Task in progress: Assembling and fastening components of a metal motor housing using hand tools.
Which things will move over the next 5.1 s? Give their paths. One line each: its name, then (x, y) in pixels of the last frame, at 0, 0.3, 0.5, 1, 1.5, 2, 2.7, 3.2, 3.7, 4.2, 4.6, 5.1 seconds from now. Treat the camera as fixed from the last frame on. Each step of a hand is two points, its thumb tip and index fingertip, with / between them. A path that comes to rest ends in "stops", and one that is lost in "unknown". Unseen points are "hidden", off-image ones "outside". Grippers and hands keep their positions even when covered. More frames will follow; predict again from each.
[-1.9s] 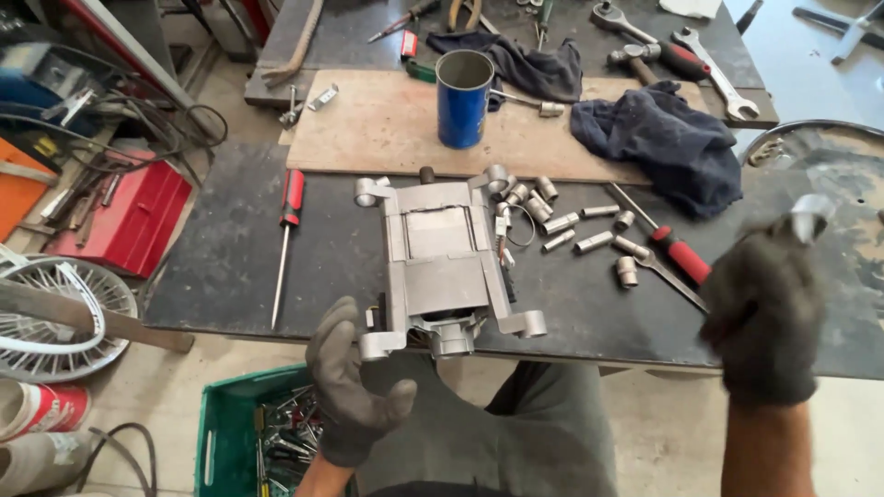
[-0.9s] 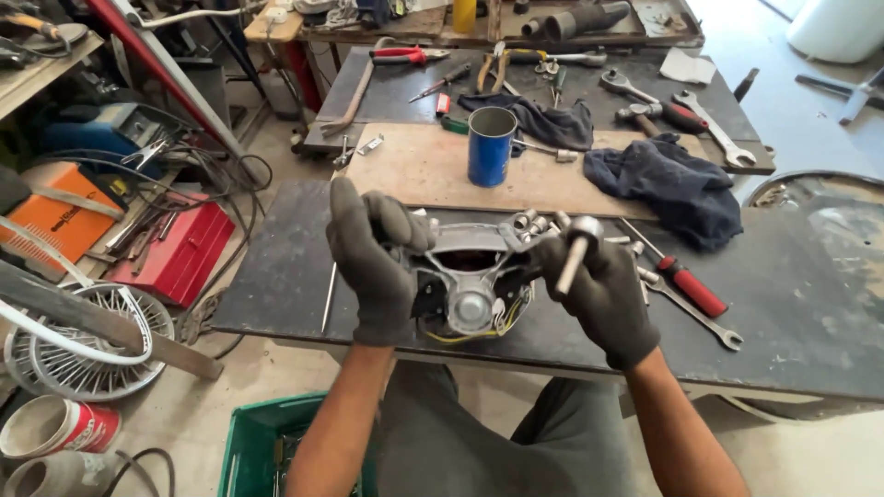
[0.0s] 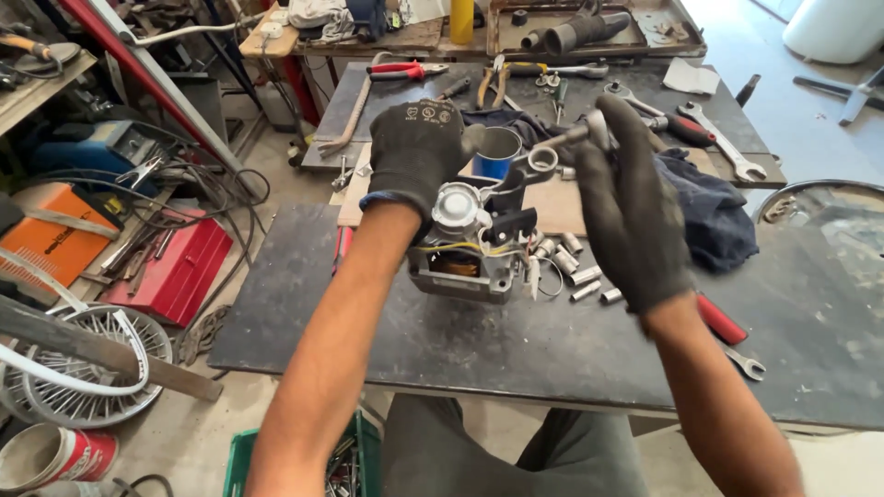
silver electric motor housing: (466, 237) (471, 214) (480, 217) (463, 226) (469, 222) (470, 227) (458, 238) (469, 288) (489, 332) (463, 361) (454, 374) (456, 362)
ratchet wrench: (597, 133) (574, 203) (552, 182) (515, 181) (519, 176) (517, 183) (494, 206) (534, 314) (555, 384) (530, 418) (505, 425) (501, 441)
slim long steel socket: (550, 142) (540, 223) (527, 203) hidden hidden hidden hidden hidden (529, 370) (506, 392) (494, 402) (495, 408)
left hand: (468, 112)/(434, 130) (486, 113)/(448, 121) (514, 117)/(481, 106) (486, 101)/(449, 132) (486, 99)/(447, 129) (479, 106)/(447, 124) (501, 96)/(471, 134) (448, 145)/(437, 200) (477, 234)/(464, 284) (390, 275)/(403, 340) (403, 289)/(403, 351) (404, 278)/(405, 325)
right hand: (576, 152)/(595, 103) (582, 222)/(568, 168) (555, 197)/(540, 151) (518, 196)/(506, 156) (519, 197)/(533, 170) (529, 194)/(507, 161) (496, 220)/(475, 189) (522, 321)/(526, 285) (538, 376)/(554, 374) (509, 402)/(540, 391) (516, 421)/(502, 413) (505, 451)/(510, 421)

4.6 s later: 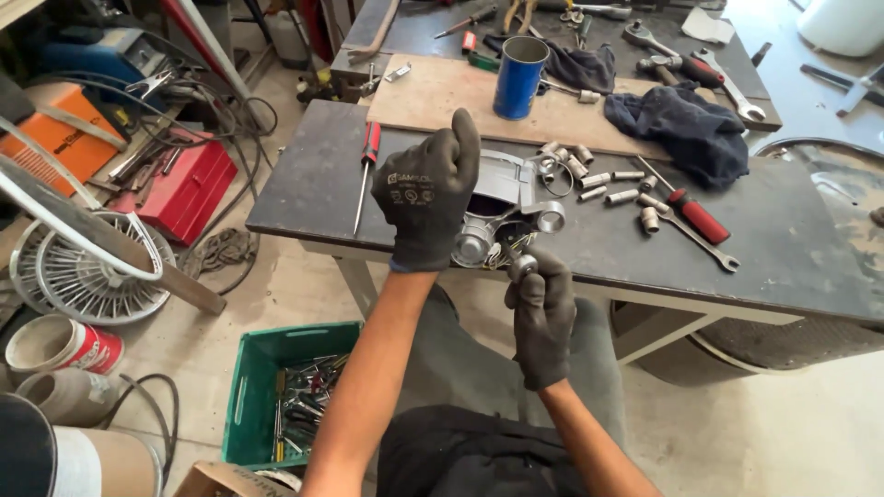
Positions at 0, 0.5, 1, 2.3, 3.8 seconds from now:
silver electric motor housing: (492, 200) (491, 198) (495, 197) (483, 219) (478, 198)
ratchet wrench: (524, 271) (520, 278) (494, 296) (504, 314) (501, 300)
left hand: (459, 115)/(452, 173) (458, 111)/(453, 158) (459, 110)/(456, 162) (415, 197)/(423, 246) (452, 114)/(438, 162)
right hand: (534, 264)/(520, 263) (524, 283)/(529, 265) (522, 267)/(519, 255) (497, 317)/(501, 301) (477, 300)/(497, 241)

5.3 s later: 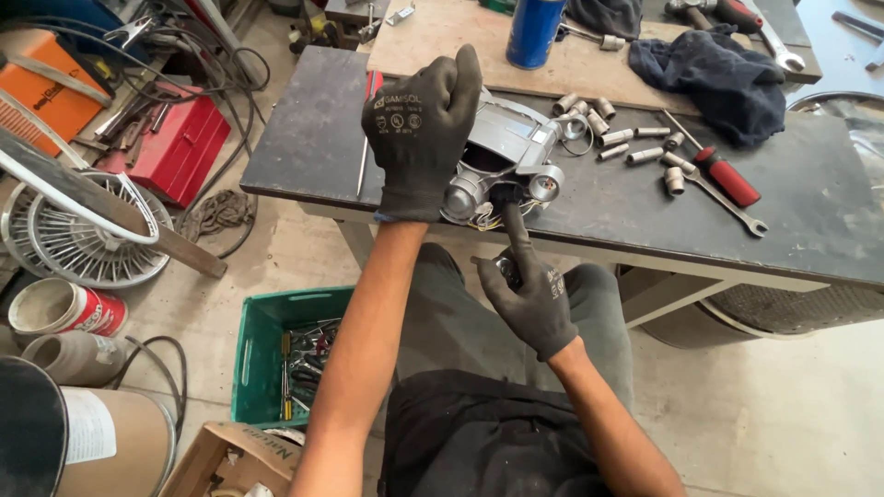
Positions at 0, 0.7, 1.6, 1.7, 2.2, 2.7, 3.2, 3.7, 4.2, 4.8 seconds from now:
silver electric motor housing: (497, 152) (494, 148) (512, 162) (510, 160) (511, 170) (509, 167) (505, 156) (520, 136) stops
ratchet wrench: (507, 268) (525, 259) (654, 260) (698, 199) (691, 131) (675, 140) stops
slim long steel socket: hidden hidden (613, 266) (656, 199) (648, 148) (641, 106) stops
long steel socket: (612, 152) (612, 152) (612, 152) (612, 152) (612, 152) (613, 142) (615, 130) (581, 191) hidden hidden
left hand: (468, 52)/(449, 111) (449, 84)/(453, 145) (517, 182)/(515, 188) (528, 193)/(534, 217) (551, 196)/(552, 226) (555, 198)/(543, 224) (514, 184)/(515, 230) (500, 34)/(490, 106) (500, 42)/(488, 108) (498, 48)/(489, 111)
right hand: (483, 264)/(514, 203) (501, 256)/(526, 190) (668, 250)/(624, 235) (708, 193)/(692, 178) (662, 90)/(655, 89) (614, 154)/(607, 149) (630, 160)/(617, 134) (583, 206)/(601, 178) (545, 188)/(552, 173) (533, 188)/(547, 178)

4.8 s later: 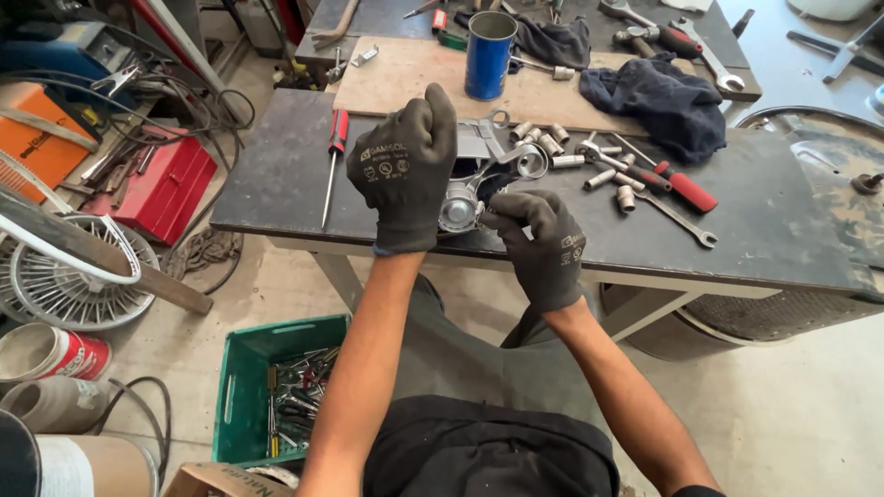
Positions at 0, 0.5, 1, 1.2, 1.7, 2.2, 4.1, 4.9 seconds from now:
silver electric motor housing: (472, 166) (473, 162) (474, 167) (467, 173) (453, 182) (452, 189) stops
ratchet wrench: (628, 167) (628, 167) (628, 167) (628, 167) (628, 167) (628, 167) (653, 189) (575, 344)
long steel socket: hidden hidden hidden hidden (539, 245) hidden (534, 355) (543, 335)
left hand: (435, 91)/(435, 146) (435, 90)/(434, 141) (437, 94)/(432, 154) (429, 124)/(432, 184) (421, 187)/(429, 216) (544, 361)/(540, 339) (514, 352)/(539, 354) (531, 333)/(535, 335)
right hand: (487, 214)/(498, 204) (488, 209)/(495, 204) (490, 212)/(491, 205) (495, 237)/(499, 227) (549, 246)/(557, 243) (589, 294)/(572, 296) (648, 181)/(640, 201) (572, 317)/(564, 334)

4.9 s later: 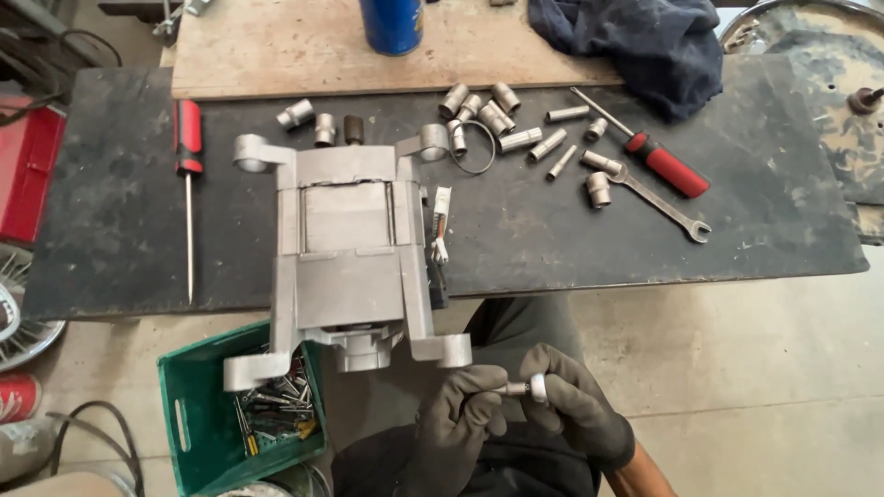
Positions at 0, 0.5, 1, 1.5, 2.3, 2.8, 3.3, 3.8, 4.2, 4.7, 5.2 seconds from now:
ratchet wrench: (544, 391) (546, 465) (508, 480) (518, 434) (467, 347) (439, 327) (437, 337) (441, 340) (443, 325) (427, 327) (428, 321)
long steel socket: (506, 389) (516, 451) (464, 479) (483, 428) (445, 326) (425, 306) (424, 314) (421, 327) (423, 309) stops
left hand: (491, 389)/(497, 379) (502, 437)/(512, 433) outside/(477, 439) (482, 450)/(500, 432) (436, 422)/(423, 359) (403, 411)/(383, 398) (349, 453)/(311, 456) (399, 349)/(386, 322) (399, 350)/(390, 319) (393, 365)/(387, 332) (392, 364)/(386, 331)
right hand: (539, 376)/(531, 390) (553, 481)/(533, 473) outside (524, 452)/(512, 430) (458, 373)/(448, 341) (427, 339)/(427, 333) (426, 356)/(423, 350) (456, 373)/(446, 334) (438, 356)/(444, 323) (416, 348)/(406, 340) (418, 352)/(421, 321)

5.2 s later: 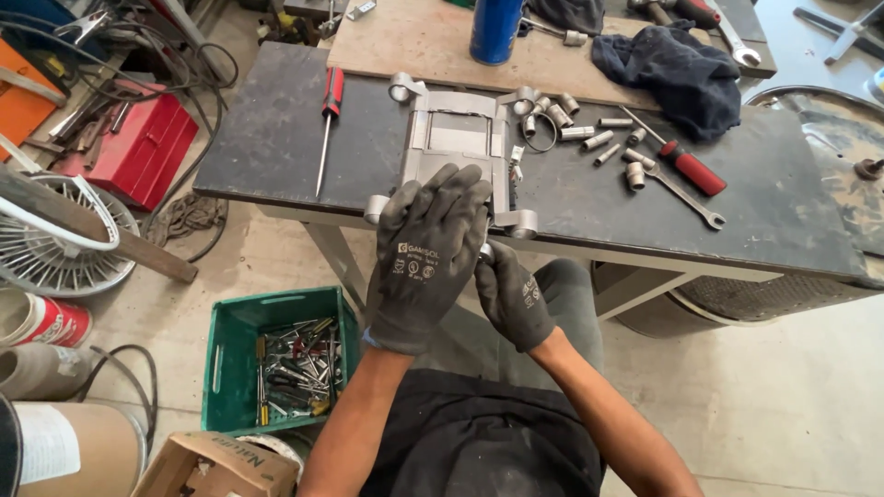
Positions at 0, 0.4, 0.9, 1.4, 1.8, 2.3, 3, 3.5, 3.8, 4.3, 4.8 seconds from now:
silver electric motor housing: (454, 159) (454, 162) (453, 162) (453, 162) (454, 164) (456, 161) (457, 134) (476, 98) (478, 91) (472, 80) (478, 78)
ratchet wrench: (488, 253) (492, 256) (492, 255) (484, 259) (490, 254) (491, 253) (548, 285) (552, 242) (537, 222) (515, 206) (513, 195)
long steel socket: (486, 232) (486, 232) (485, 231) (484, 233) (487, 230) (506, 237) (538, 250) (549, 217) (526, 188) (516, 179) (507, 170)
left hand: (488, 212)/(490, 185) (485, 213)/(489, 185) (484, 213)/(490, 186) (483, 224)/(489, 186) (484, 219)/(486, 179) (505, 223)/(493, 190) (537, 196)/(519, 156) (563, 146)/(540, 105) (561, 106)/(547, 101) (550, 106)/(548, 98) (549, 116)/(548, 98)
right hand: (479, 267)/(484, 248) (499, 270)/(497, 247) (502, 269)/(498, 243) (491, 259)/(470, 270) (495, 261)/(469, 279) (495, 259)/(516, 263) (513, 275)/(522, 300) (543, 249)/(521, 246) (549, 220)/(507, 228) (516, 202)/(498, 235) (523, 203)/(497, 191)

